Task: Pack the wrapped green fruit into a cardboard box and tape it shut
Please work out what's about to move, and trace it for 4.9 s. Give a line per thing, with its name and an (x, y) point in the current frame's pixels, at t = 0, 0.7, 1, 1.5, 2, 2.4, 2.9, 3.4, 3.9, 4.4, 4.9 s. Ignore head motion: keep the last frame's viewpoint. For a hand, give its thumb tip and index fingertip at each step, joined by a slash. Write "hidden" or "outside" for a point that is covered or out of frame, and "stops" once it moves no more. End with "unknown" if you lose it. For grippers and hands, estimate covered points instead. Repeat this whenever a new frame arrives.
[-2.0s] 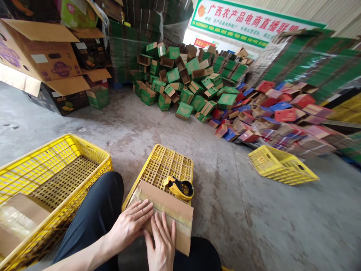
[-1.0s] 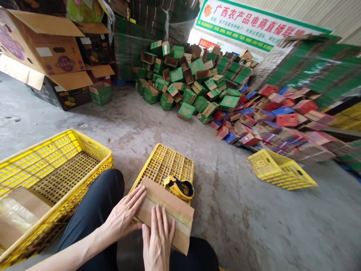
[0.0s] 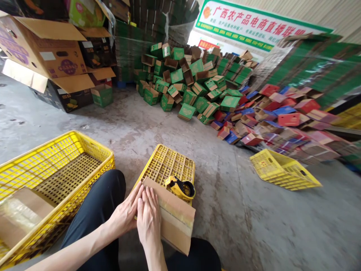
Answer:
left hand: (141, 209)/(146, 190) (144, 222)/(145, 187) (146, 226)/(149, 190) (146, 230)/(149, 192) (144, 234)/(150, 193) (144, 233)/(150, 192) (145, 232)/(149, 192) (144, 234)/(148, 192) (147, 230)/(149, 196) (139, 226)/(148, 211) (148, 237)/(159, 205)
right hand: (140, 201)/(143, 187) (164, 229)/(175, 212) (162, 229)/(175, 212) (163, 228)/(175, 212) (162, 228)/(175, 212) (162, 228)/(175, 212) (162, 228)/(175, 212) (162, 228)/(176, 212) (162, 228)/(175, 211) (162, 229)/(174, 212) (160, 230)/(172, 212)

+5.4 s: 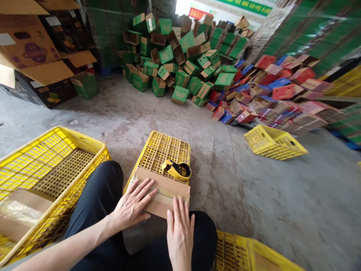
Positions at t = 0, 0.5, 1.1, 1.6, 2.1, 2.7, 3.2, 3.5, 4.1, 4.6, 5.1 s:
left hand: (151, 215)/(158, 189) (149, 207)/(153, 187) (144, 186)/(143, 169) (141, 182)/(143, 169) (140, 181)/(143, 167) (140, 181)/(144, 167) (141, 181)/(144, 167) (141, 181)/(144, 167) (140, 181)/(144, 167) (140, 182)/(143, 168) (143, 183)/(143, 169)
right hand: (166, 213)/(174, 197) (181, 197)/(194, 194) (182, 198)/(193, 192) (187, 204)/(185, 199) (161, 212)/(177, 198) (149, 208)/(156, 193) (154, 209)/(156, 196) (154, 205)/(157, 192) (134, 208)/(144, 189) (158, 214)/(169, 197) (183, 203)/(189, 196)

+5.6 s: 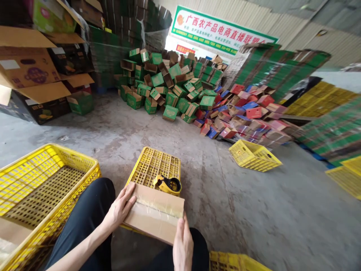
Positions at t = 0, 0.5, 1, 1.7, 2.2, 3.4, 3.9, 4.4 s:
small taped brown cardboard box: (154, 213) (162, 211) (155, 203) (145, 207) stops
left hand: (134, 196)/(135, 183) (141, 198)/(146, 188) (141, 191)/(143, 176) (141, 184)/(142, 173) (140, 183)/(142, 172) (140, 182)/(141, 169) stops
right hand: (183, 217)/(181, 211) (155, 215)/(174, 194) (130, 221)/(142, 195) (164, 199)/(168, 187) (157, 188)/(160, 178) (162, 211)/(170, 189) (157, 190)/(171, 169) (160, 204)/(170, 178)

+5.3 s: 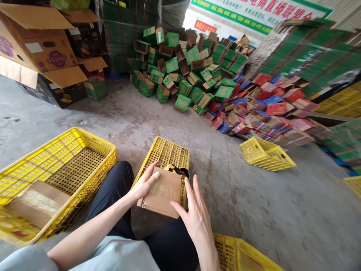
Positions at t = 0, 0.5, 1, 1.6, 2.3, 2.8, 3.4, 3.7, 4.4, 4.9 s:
small taped brown cardboard box: (160, 193) (160, 191) (161, 192) (141, 187) (158, 190) (163, 194) stops
left hand: (159, 171)/(158, 161) (158, 171)/(159, 161) (159, 171)/(159, 161) (136, 165)/(136, 158) (137, 168)/(140, 167) (148, 191)/(145, 169) (148, 190)/(145, 169) (148, 190)/(145, 169) (147, 188)/(145, 169) (142, 182)/(144, 173)
right hand: (174, 198)/(186, 176) (145, 210)/(159, 185) (174, 217)/(179, 198) (162, 196)/(164, 183) (177, 197)/(184, 191) (164, 199)/(174, 189) (151, 193)/(155, 183) (151, 189)/(155, 181) (149, 191)/(154, 180) (136, 193)/(143, 179)

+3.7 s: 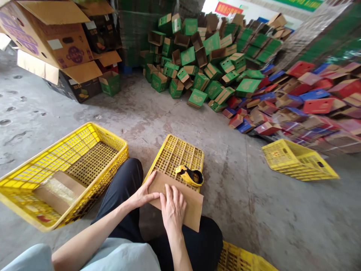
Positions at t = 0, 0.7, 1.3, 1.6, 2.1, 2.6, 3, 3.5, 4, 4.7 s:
left hand: (159, 194)/(156, 170) (158, 192)/(156, 171) (152, 185)/(155, 174) (154, 187)/(155, 174) (176, 234)/(184, 198) (167, 219)/(179, 205) (162, 217)/(168, 192) stops
right hand: (162, 193)/(166, 184) (160, 195)/(165, 183) (146, 196)/(154, 181) (181, 209)/(193, 198) (197, 210)/(201, 201) (201, 212)/(196, 203) (200, 217)/(199, 207) (196, 238)/(195, 224) (193, 217)/(198, 207) (166, 202)/(177, 190)

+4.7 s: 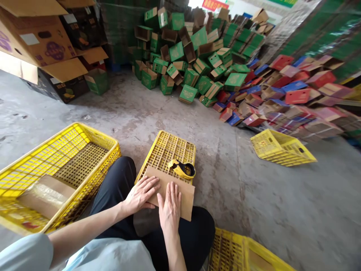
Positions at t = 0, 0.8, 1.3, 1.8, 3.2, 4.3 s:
small taped brown cardboard box: (167, 193) (168, 192) (168, 192) (166, 192) (176, 201) (178, 206)
left hand: (156, 210)/(160, 185) (141, 200)/(147, 188) (142, 198)/(148, 191) (142, 200)/(148, 191) (155, 210)/(166, 186) (175, 242)/(185, 201)
right hand: (158, 195)/(169, 182) (156, 192)/(156, 180) (143, 180)/(144, 169) (164, 206)/(173, 192) (153, 208)/(164, 192) (194, 218)/(193, 204)

